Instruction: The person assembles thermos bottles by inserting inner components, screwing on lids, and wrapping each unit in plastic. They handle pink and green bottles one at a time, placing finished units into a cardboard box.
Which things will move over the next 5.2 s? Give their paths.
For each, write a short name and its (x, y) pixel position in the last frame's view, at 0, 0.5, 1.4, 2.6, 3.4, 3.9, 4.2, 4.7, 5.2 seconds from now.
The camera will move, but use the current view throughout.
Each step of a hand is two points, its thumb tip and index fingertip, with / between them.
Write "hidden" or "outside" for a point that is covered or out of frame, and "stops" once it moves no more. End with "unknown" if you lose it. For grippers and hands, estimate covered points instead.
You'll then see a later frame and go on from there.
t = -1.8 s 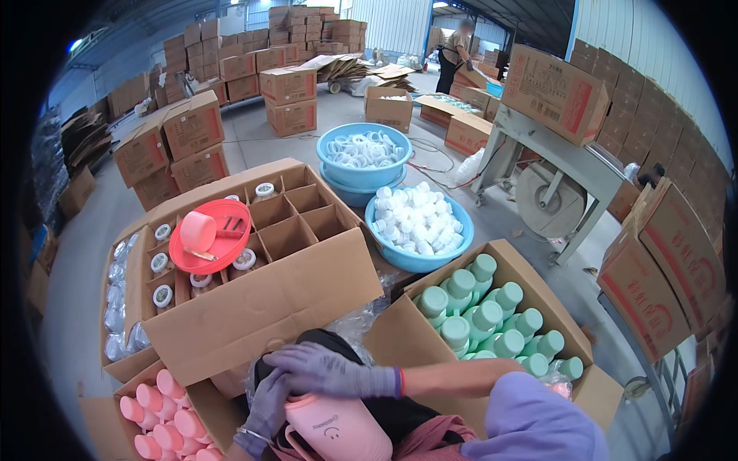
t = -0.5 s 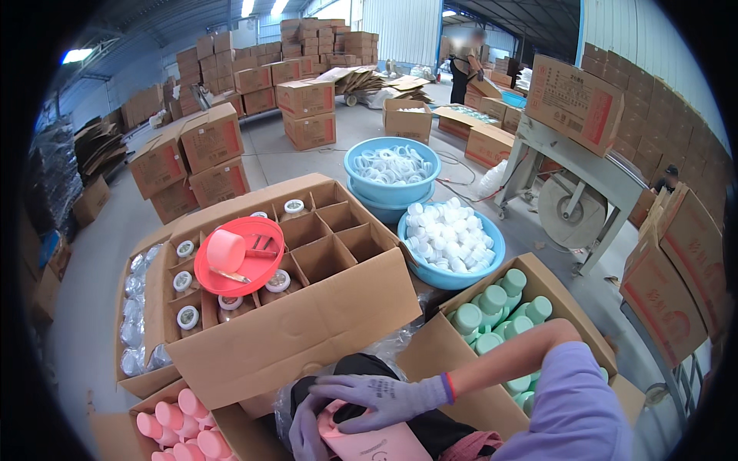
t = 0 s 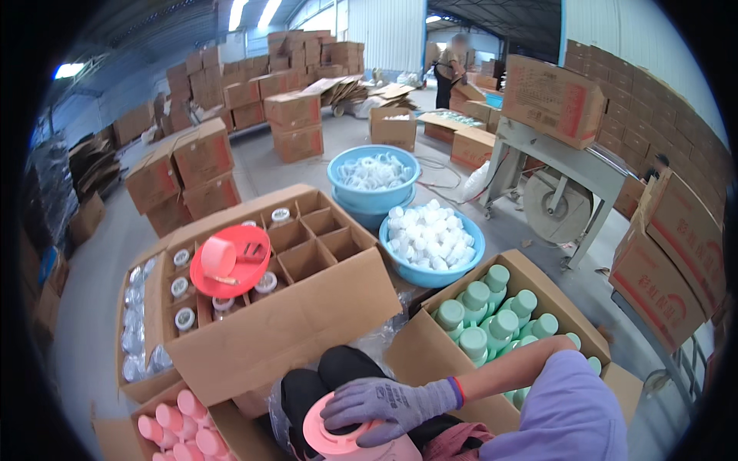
pink thermos with smiley face: (363, 444) (263, 421) (272, 405) (287, 392) (207, 372) (224, 374) (361, 422) (369, 438) (369, 438)
pink cup cap: (219, 256) (219, 256) (219, 256) (219, 256) (229, 243) (281, 324) (324, 346) (328, 391) (328, 391)
white thermos stopper: hidden hidden hidden (352, 351) (231, 308) hidden hidden hidden hidden
left hand: outside/(347, 452) (288, 455)/outside (279, 441)/(279, 451) (297, 433)/(294, 433) (227, 414)/(227, 404) (263, 413)/(260, 409) (327, 442)/(330, 431) (269, 416)/(264, 397) (358, 329)/(361, 317)
right hand: (359, 439)/(339, 423) (293, 301)/(285, 283) (440, 270)/(447, 264) (367, 363)/(350, 326) (227, 255)/(233, 223) (286, 321)/(270, 295) (310, 325)/(303, 342) (391, 339)/(390, 322) (431, 324)/(434, 327)

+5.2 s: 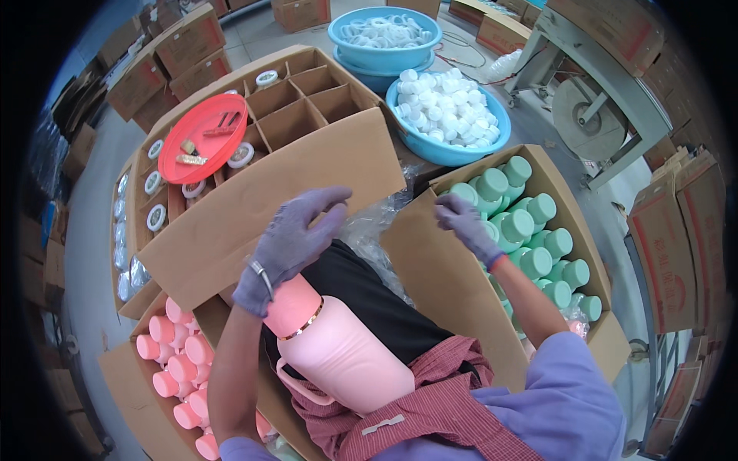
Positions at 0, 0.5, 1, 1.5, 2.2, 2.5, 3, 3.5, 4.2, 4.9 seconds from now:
clear plastic bag: (371, 236) (412, 244) (429, 228) (292, 128) (284, 201) (251, 234) (154, 205) (219, 144) (254, 206) (278, 269)
clear plastic bag: hidden hidden hidden (362, 245) (397, 196) (394, 213) (407, 220) (440, 256) stops
left hand: (338, 214)/(344, 198) (389, 232)/(388, 217) (397, 197)/(397, 170) (241, 158)/(245, 141) (254, 214)/(238, 122) (306, 237)/(300, 198) (139, 192)/(145, 177) (232, 195)/(199, 163) (228, 240)/(236, 232) (256, 360)/(252, 339)
right hand: (433, 209)/(435, 213) (421, 302)/(426, 298) (413, 217)/(415, 219) (385, 181)/(384, 170) (343, 197)/(348, 188) (356, 213)/(340, 194) (372, 217)/(363, 191) (294, 145)/(290, 135) (330, 193)/(330, 187) (355, 308)/(354, 297)

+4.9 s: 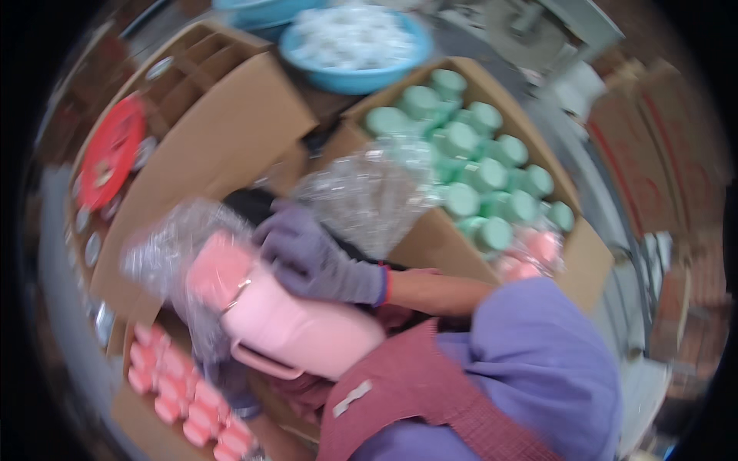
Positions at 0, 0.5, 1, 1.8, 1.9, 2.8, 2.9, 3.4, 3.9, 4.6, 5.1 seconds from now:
pink thermos with smiley face: (302, 326) (313, 327) (270, 321) (637, 203) hidden hidden hidden hidden hidden hidden hidden
pink cup cap: (219, 272) (228, 272) (159, 262) (644, 196) hidden hidden hidden hidden hidden hidden hidden
clear plastic bag: (179, 259) (306, 326) (266, 322) (638, 203) hidden hidden hidden hidden hidden hidden hidden
green thermos with smiley face: (556, 217) (556, 217) (541, 217) (634, 132) (618, 121) (262, 309) (285, 303) (279, 314) (286, 305) (289, 303) (301, 308)
green cup cap: (560, 217) (560, 217) (556, 212) (689, 183) (677, 176) (111, 131) (112, 123) (95, 161) stops
green thermos base with black centre: hidden hidden hidden hidden hidden (231, 282) (259, 271) (231, 277) (234, 264) (224, 265) (211, 280)
left hand: (220, 355)/(209, 335) (233, 358)/(227, 346) (225, 359)/(222, 344) (512, 204)/(508, 183) (406, 157)/(406, 138) (179, 259)/(206, 262) (214, 253)/(239, 254) (197, 285)/(215, 260) (218, 286)/(206, 256) (206, 303)/(202, 266) (225, 315)/(197, 271)
right hand: (279, 273)/(272, 262) (471, 298)/(460, 287) (544, 210)/(564, 203) (668, 191)/(709, 176) (612, 190)/(666, 145) (121, 152)/(93, 111) (115, 148)/(99, 109) (252, 299)/(211, 279) (265, 268)/(216, 228) (259, 227)/(234, 182) (228, 267)/(205, 249)

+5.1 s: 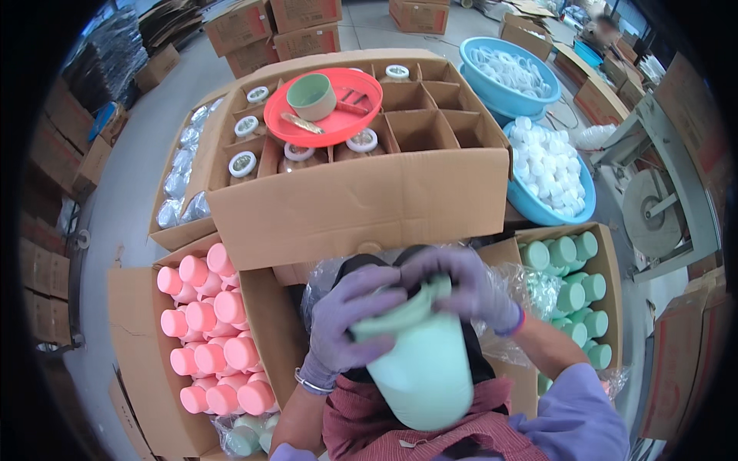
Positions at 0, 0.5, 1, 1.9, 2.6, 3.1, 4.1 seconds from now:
green thermos with smiley face: (420, 363) (413, 360) (432, 334) (408, 327) (408, 327) (408, 352) (410, 366)
green thermos base with black centre: (401, 309) (410, 298) (427, 285) (368, 189) (316, 142) (313, 297) (410, 323)
silver glass thermos liner: (395, 74) (395, 74) (395, 74) (400, 70) (422, 43) (414, 284) hidden
left hand: (397, 344)/(398, 295) (412, 318)/(400, 282) (442, 327)/(433, 278) (365, 213)/(330, 191) (363, 143)/(388, 116) (361, 300)/(362, 260) (385, 326)/(397, 305)
right hand: (424, 310)/(407, 279) (435, 303)/(423, 297) (439, 273)/(424, 266) (396, 72)/(399, 61) (429, 85)/(427, 12) (430, 269)/(426, 211) (438, 306)/(414, 302)

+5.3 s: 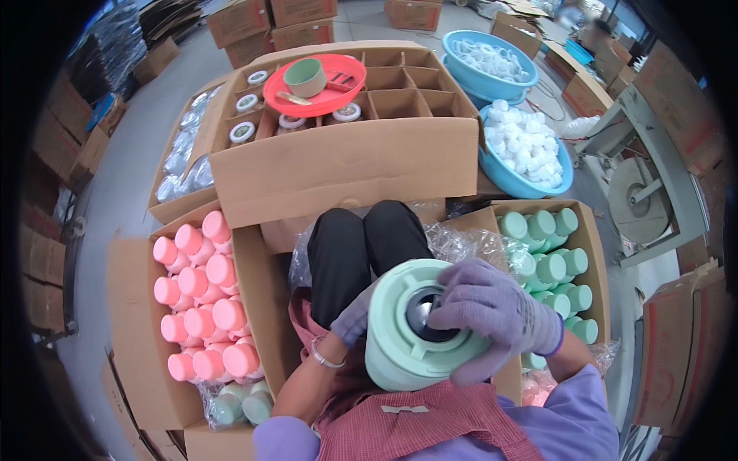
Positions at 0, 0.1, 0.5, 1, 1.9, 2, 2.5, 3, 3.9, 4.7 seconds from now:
green thermos with smiley face: (413, 340) (423, 322) (418, 319) (434, 285) (401, 318) (401, 328) (392, 335) (294, 294) (292, 240) (232, 225)
green thermos base with black centre: (429, 316) (465, 283) (458, 274) (510, 264) (433, 262) (428, 281) (415, 300) hidden hidden hidden
left hand: (390, 282)/(406, 270) (407, 308)/(414, 290) (383, 341)/(372, 310) (402, 293)/(415, 272) (388, 322)/(370, 276) (402, 332)/(380, 284) (382, 319)/(366, 302) (261, 307)/(269, 298) (285, 286)/(300, 281) (248, 261)/(242, 249)
right hand: (445, 353)/(437, 312) (453, 323)/(459, 283) (459, 279)/(443, 250) (501, 229)/(475, 220) (446, 297)/(409, 246) (432, 306)/(398, 260) (418, 302)/(424, 284) (540, 178)/(547, 165) (355, 191)/(349, 167) (292, 99)/(295, 69)

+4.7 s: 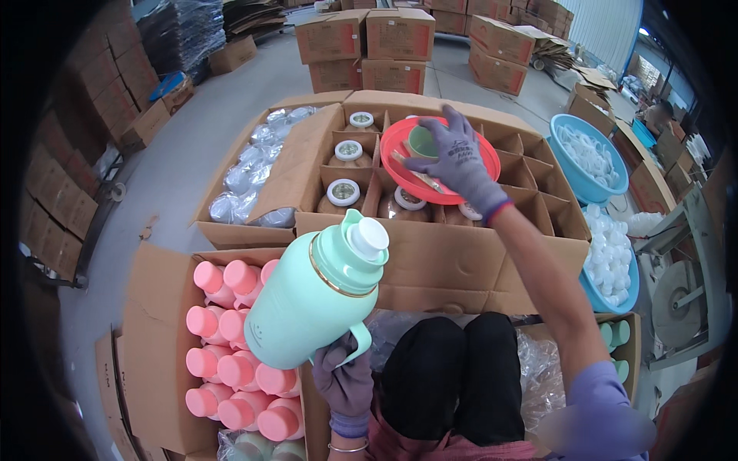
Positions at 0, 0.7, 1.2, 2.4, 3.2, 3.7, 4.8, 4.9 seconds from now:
clear plastic bag: (539, 375) (539, 375) (539, 375) (504, 303) (462, 400) outside (199, 449) (206, 443)
green thermos with smiley face: (309, 297) (382, 351) (459, 427) (461, 425) (451, 446) outside (203, 454) (207, 454)
green cup cap: (424, 141) (519, 305) (471, 359) (473, 359) (453, 379) outside (194, 457) (199, 453)
left hand: (328, 354)/(325, 342) (415, 403)/(420, 391) (402, 450)/(425, 440) (451, 320)/(447, 312) (399, 436)/(410, 407) outside (229, 412)/(222, 403) (229, 405)/(227, 398)
right hand: (412, 171)/(422, 133) (525, 267)/(489, 270) (563, 341)/(573, 330) (519, 309)/(521, 298) outside outside/(328, 460) (376, 452)/(362, 442) (377, 447)/(363, 436)

